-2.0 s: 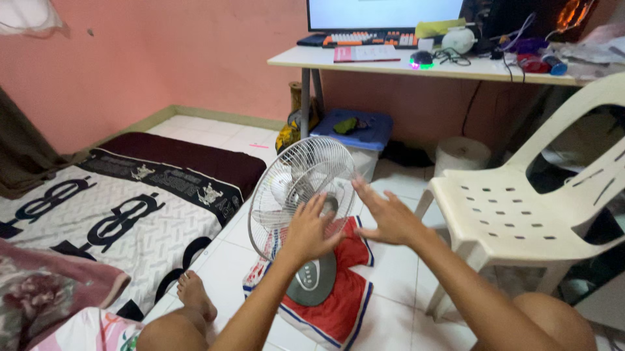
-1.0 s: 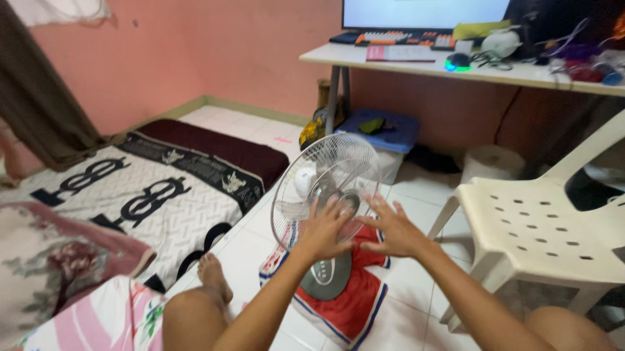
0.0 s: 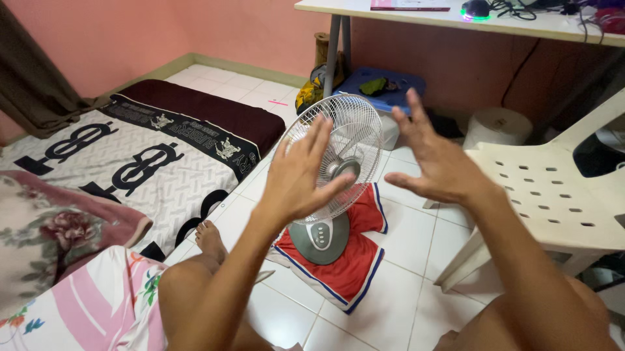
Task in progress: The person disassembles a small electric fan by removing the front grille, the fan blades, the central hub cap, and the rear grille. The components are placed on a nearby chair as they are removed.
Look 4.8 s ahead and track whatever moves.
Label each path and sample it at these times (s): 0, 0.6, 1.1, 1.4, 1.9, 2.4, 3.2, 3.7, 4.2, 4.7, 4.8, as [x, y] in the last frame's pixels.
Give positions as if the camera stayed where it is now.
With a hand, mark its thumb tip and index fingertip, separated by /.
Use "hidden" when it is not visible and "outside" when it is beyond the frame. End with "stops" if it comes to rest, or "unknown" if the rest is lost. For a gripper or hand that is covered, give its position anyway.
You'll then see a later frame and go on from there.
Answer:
left hand: [351, 178]/[326, 120] [272, 197]/[269, 202] [262, 169]/[264, 166] [265, 173]/[268, 173] [263, 173]/[266, 177] [260, 173]/[265, 179] [270, 231]/[276, 233] [286, 222]/[293, 228] [283, 224]/[287, 231] [270, 165]/[264, 176] [271, 166]/[264, 177]
right hand: [388, 177]/[395, 107] [418, 159]/[413, 147] [357, 98]/[355, 89] [336, 96]/[340, 91] [329, 96]/[347, 96] [327, 96]/[343, 95] [340, 88]/[348, 101] [339, 86]/[352, 102] [341, 88]/[350, 101] [346, 88]/[355, 101] [346, 89]/[355, 99]

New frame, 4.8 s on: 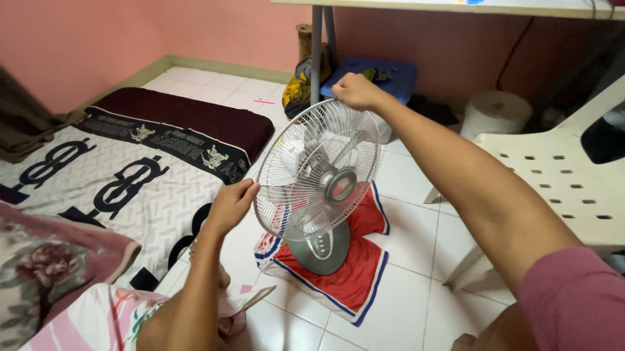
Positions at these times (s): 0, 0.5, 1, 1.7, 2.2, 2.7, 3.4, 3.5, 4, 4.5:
left hand: [258, 185]/[251, 196] [257, 188]/[245, 201] [241, 181]/[238, 194] [255, 185]/[258, 191] [261, 176]/[267, 188] [259, 174]/[266, 183] [261, 173]/[264, 188] stops
right hand: [337, 89]/[348, 100] [336, 93]/[346, 101] [331, 93]/[341, 102] [336, 89]/[343, 103] [368, 102]/[363, 109] [379, 125]/[376, 129] [390, 132]/[383, 137] [389, 153]/[379, 157] [349, 205]/[341, 201] [347, 204]/[339, 198]

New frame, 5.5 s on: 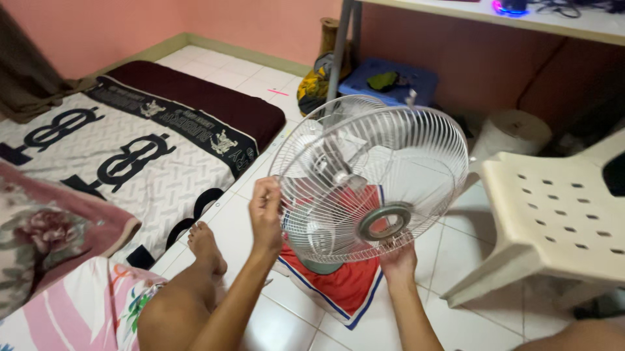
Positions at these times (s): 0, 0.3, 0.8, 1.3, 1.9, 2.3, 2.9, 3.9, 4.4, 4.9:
white wire front fan grille: [373, 187] [381, 174] [507, 124] [611, 193] [554, 198] [553, 204] [550, 206] stops
left hand: [277, 184]/[281, 194] [261, 183]/[275, 182] [323, 126]/[340, 117] [487, 86]/[502, 119] [466, 174]/[470, 150] [469, 184]/[468, 159] [490, 182]/[461, 156] [368, 51]/[351, 19] [277, 169]/[266, 140] [269, 168]/[257, 140]
right hand: [407, 236]/[401, 228] [461, 238]/[449, 232] outside outside [622, 290]/[618, 272] outside [624, 296]/outside [459, 134]/[459, 95] [344, 162]/[345, 143] [329, 183]/[340, 184]

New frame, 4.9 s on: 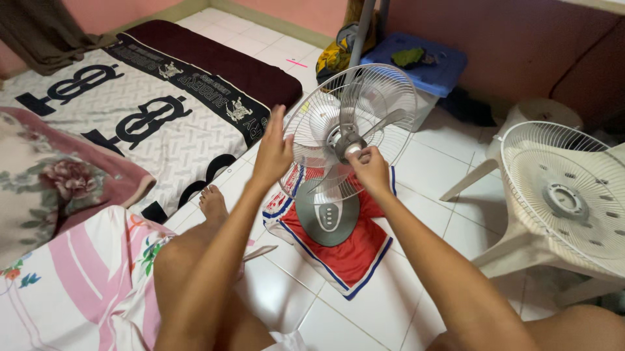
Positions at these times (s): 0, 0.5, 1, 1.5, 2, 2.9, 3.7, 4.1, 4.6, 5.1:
electric fan body with rear grille: [341, 154] [341, 154] [343, 153] [342, 150] [341, 149] [342, 153] [343, 150] [340, 144] [338, 145] [340, 139]
left hand: [292, 132]/[282, 102] [346, 162]/[338, 145] [344, 155]/[339, 142] [344, 145]/[337, 145] [345, 144]/[336, 148] [345, 142]/[337, 148] [348, 141]/[337, 146] [349, 139]/[337, 147] stops
right hand: [349, 154]/[359, 156] [362, 145]/[352, 163] [351, 152]/[354, 161] [345, 142]/[365, 156] [345, 149]/[365, 155] [358, 141]/[354, 156] [359, 141]/[360, 156] [359, 137]/[358, 148] [362, 140]/[360, 152] [356, 133]/[360, 145]

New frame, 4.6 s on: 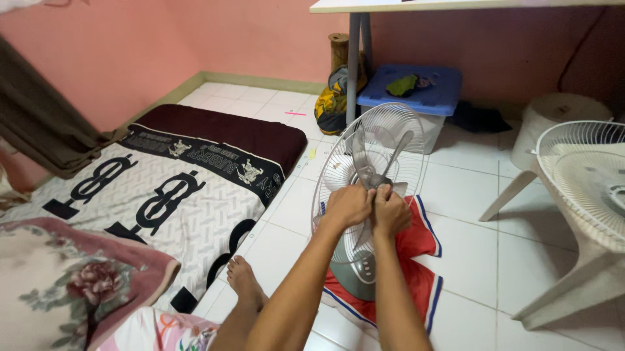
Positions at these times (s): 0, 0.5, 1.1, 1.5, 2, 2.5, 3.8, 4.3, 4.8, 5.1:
right hand: [386, 186]/[387, 199] [379, 183]/[386, 193] [385, 183]/[386, 195] [381, 182]/[384, 194] [380, 205]/[385, 211] [379, 212]/[389, 213] [400, 176]/[382, 200] [391, 187]/[391, 195] stops

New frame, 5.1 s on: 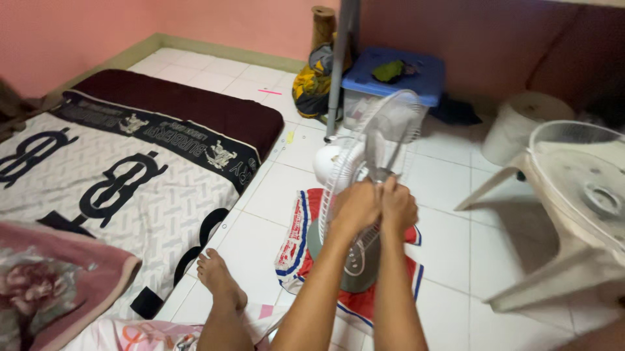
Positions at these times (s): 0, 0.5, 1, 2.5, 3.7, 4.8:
electric fan body with rear grille: [362, 190] [361, 184] [361, 180] [359, 180] [376, 189] [377, 194]
left hand: [380, 184]/[372, 194] [382, 180]/[371, 195] [382, 176]/[374, 192] [374, 189]/[365, 184] [387, 205]/[378, 194] [385, 205]/[375, 196]
right hand: [392, 176]/[387, 189] [393, 177]/[390, 190] [393, 173]/[395, 185] [394, 168]/[391, 190] [392, 197]/[400, 183] [397, 198]/[400, 187]

